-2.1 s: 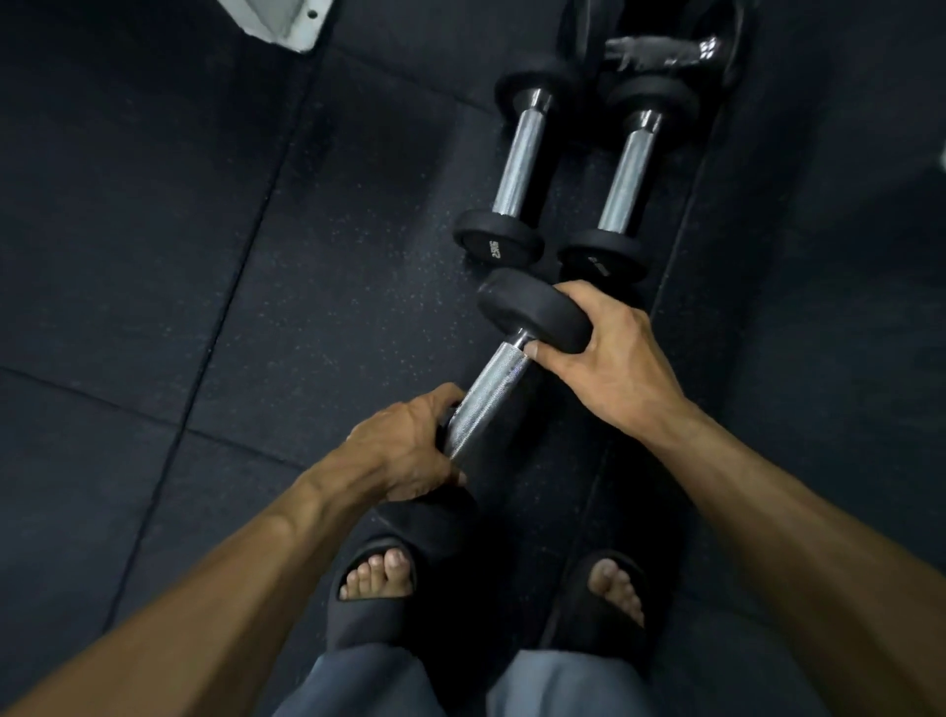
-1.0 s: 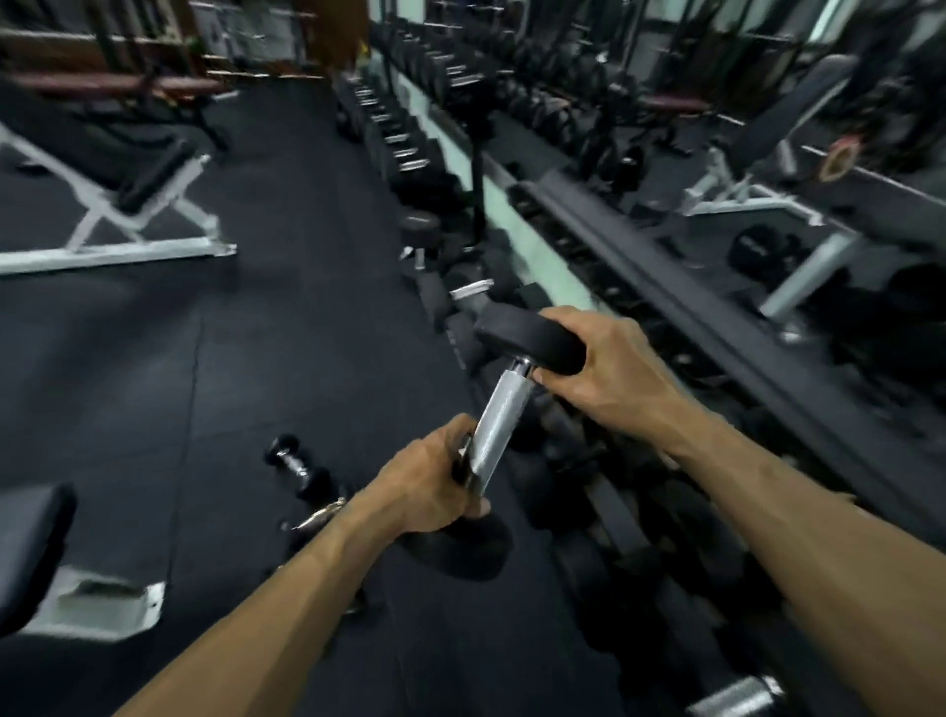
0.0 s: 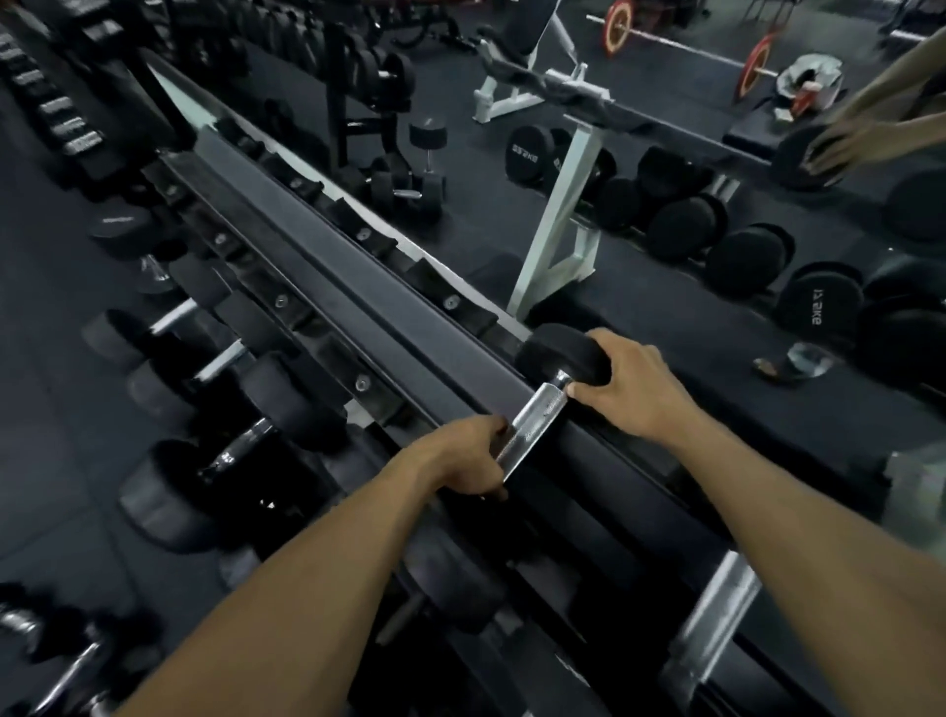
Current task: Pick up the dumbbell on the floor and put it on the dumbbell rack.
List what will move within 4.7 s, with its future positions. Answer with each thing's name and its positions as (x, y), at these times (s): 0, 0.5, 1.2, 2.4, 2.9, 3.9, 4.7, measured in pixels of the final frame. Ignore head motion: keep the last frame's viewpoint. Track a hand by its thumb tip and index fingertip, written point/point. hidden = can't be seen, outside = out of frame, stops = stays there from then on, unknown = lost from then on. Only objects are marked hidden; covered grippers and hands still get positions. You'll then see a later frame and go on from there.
left hand: (507, 494)/(504, 430) (507, 468)/(491, 436) outside/(11, 650) outside outside outside outside
right hand: (567, 388)/(568, 357) (559, 384)/(574, 340) (19, 530)/(32, 443) outside outside outside outside

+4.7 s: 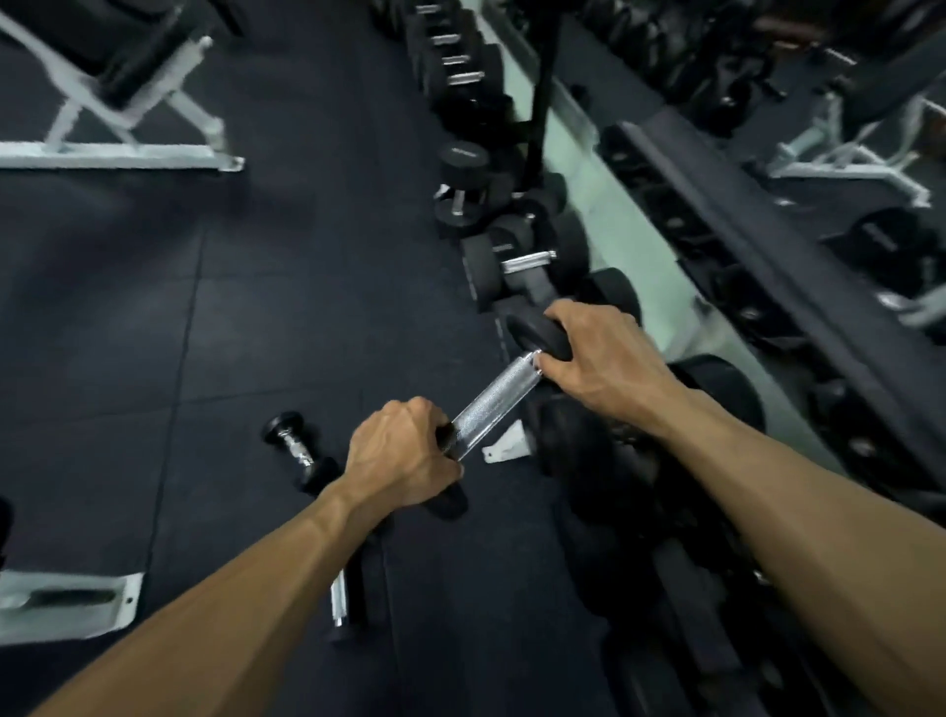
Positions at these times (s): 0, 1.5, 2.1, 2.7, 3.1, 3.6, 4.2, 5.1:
thin-headed black dumbbell with straight chrome handle: (492, 407) outside outside stops
thin-headed black dumbbell with straight chrome handle: (340, 594) (340, 594) (340, 594) (340, 594) (340, 594) (340, 594) (343, 582) (316, 492)
left hand: (458, 465)/(430, 455) outside/(935, 430) (911, 406)/(866, 399) (512, 449)/(487, 440) (311, 516)/(309, 510) (329, 578)/(320, 578) (359, 609)/(343, 603) (324, 535)/(308, 517)
right hand: (536, 351)/(548, 331) outside outside (562, 339)/(553, 294) (347, 400)/(348, 367) (326, 518)/(323, 502) (333, 556)/(333, 545) (322, 453)/(329, 448)

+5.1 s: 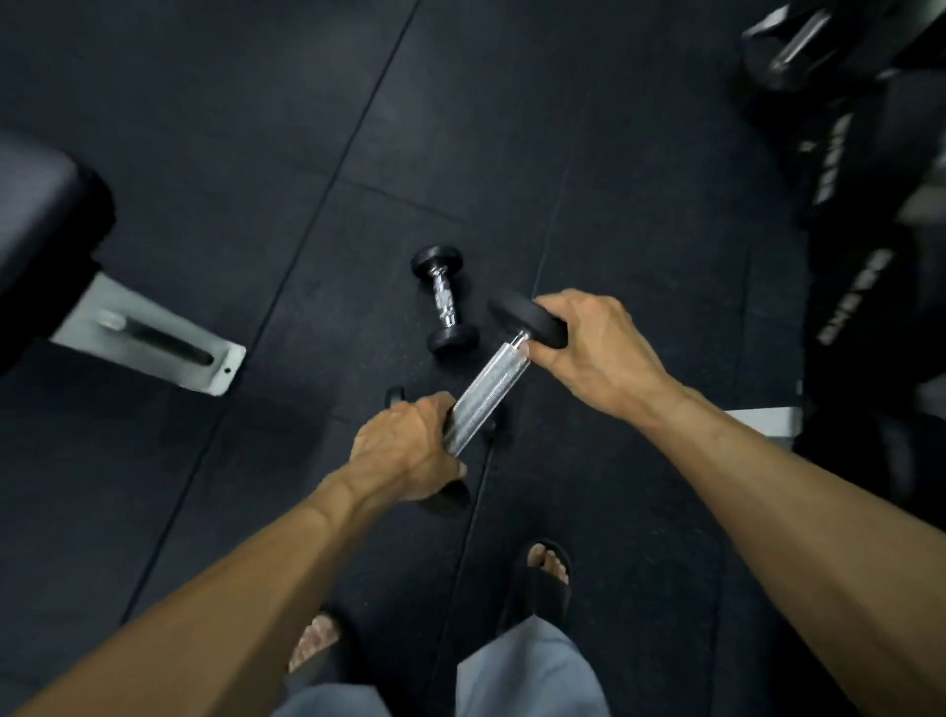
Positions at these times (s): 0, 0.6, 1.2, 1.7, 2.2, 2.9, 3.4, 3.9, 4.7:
thin-headed black dumbbell with straight chrome handle: (485, 396) outside hidden outside outside outside stops
left hand: (467, 459)/(453, 419) outside unknown
right hand: (522, 342)/(534, 337) outside unknown

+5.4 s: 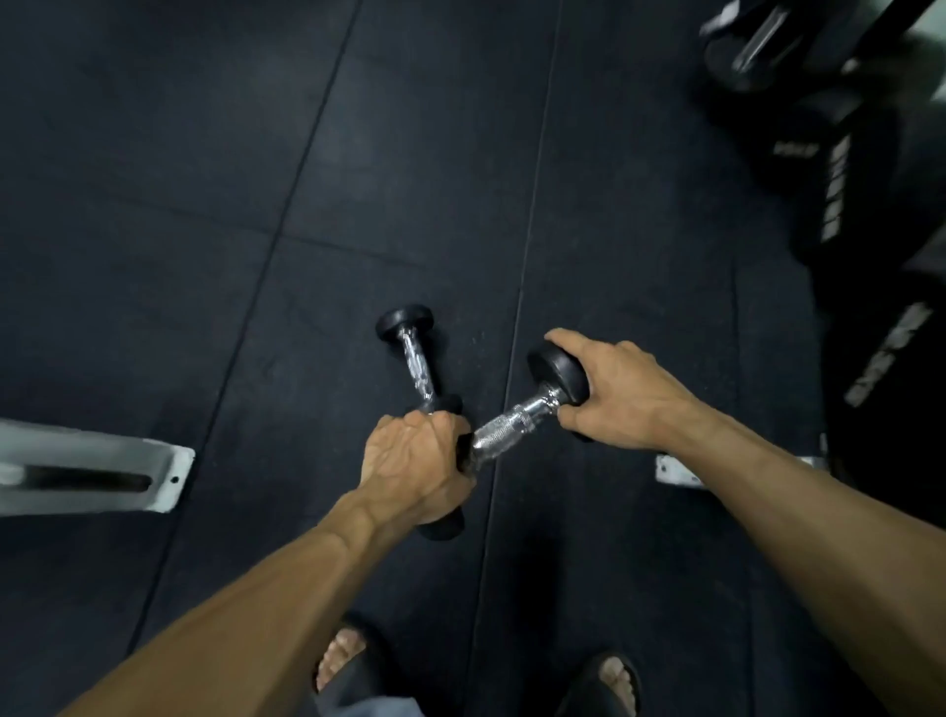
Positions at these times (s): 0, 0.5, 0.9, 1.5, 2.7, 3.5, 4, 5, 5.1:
small black dumbbell with contoured chrome handle: (503, 430) outside hidden outside outside stops
small black dumbbell with contoured chrome handle: (417, 364) (417, 364) (417, 364) (417, 364) (417, 364) (417, 364) (417, 364) (434, 307) (449, 267)
left hand: (468, 461)/(454, 456) outside outside outside outside (499, 166)/(457, 176) (417, 358)/(397, 364) (461, 347)/(446, 332) (472, 313)/(457, 297)
right hand: (564, 411)/(540, 342) outside unknown

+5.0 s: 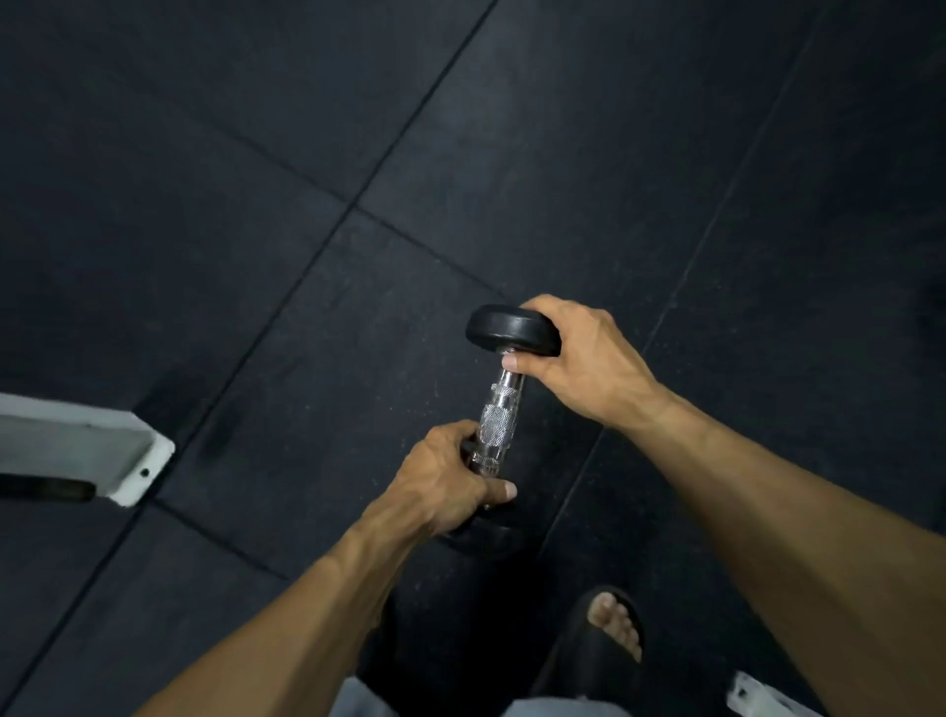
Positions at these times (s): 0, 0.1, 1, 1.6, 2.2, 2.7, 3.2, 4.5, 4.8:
small black dumbbell with contoured chrome handle: (497, 421) (537, 395) hidden hidden hidden hidden hidden hidden hidden
left hand: (514, 492)/(502, 453) (548, 476)/(534, 436) unknown
right hand: (499, 360)/(511, 322) (546, 322)/(562, 282) unknown

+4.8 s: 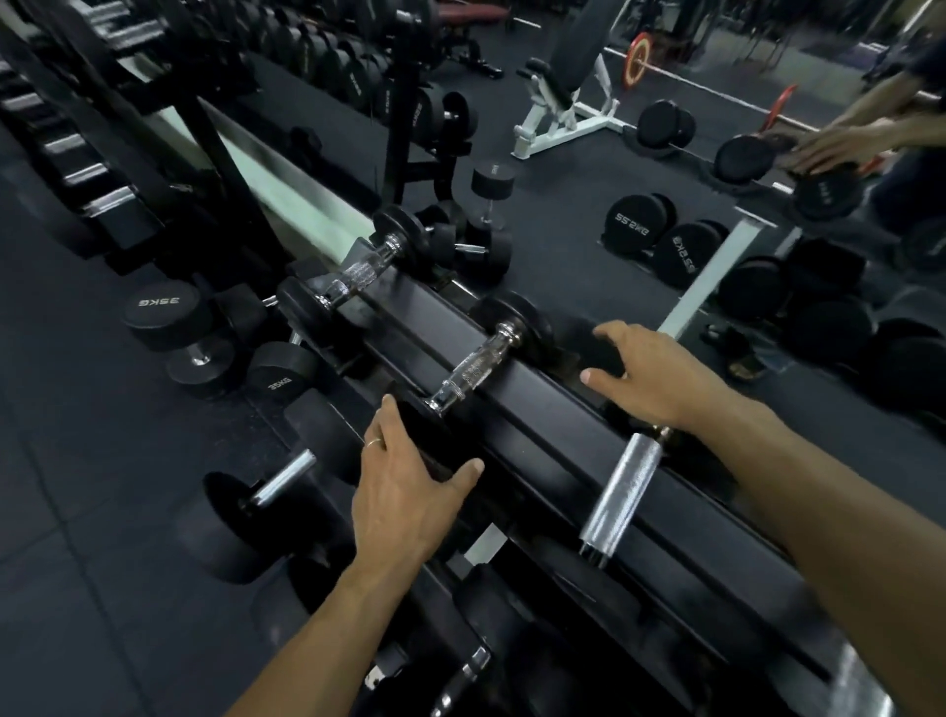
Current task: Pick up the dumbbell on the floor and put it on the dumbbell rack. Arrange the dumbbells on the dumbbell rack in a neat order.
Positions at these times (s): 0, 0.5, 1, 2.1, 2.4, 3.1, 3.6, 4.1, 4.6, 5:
thin-headed black dumbbell with straight chrome handle: (859, 689) (859, 689) (859, 689) (859, 689) (854, 680) (876, 693) (885, 699) stops
left hand: (484, 460)/(389, 386) (645, 605)/(515, 501) (657, 625)/(545, 514) outside/(691, 646) outside/(790, 702) outside/(789, 685) outside outside outside outside
right hand: (581, 373)/(595, 331) (676, 436)/(685, 397) (684, 444)/(685, 439) (892, 596)/(884, 524) outside (942, 626)/(932, 610) outside outside outside outside

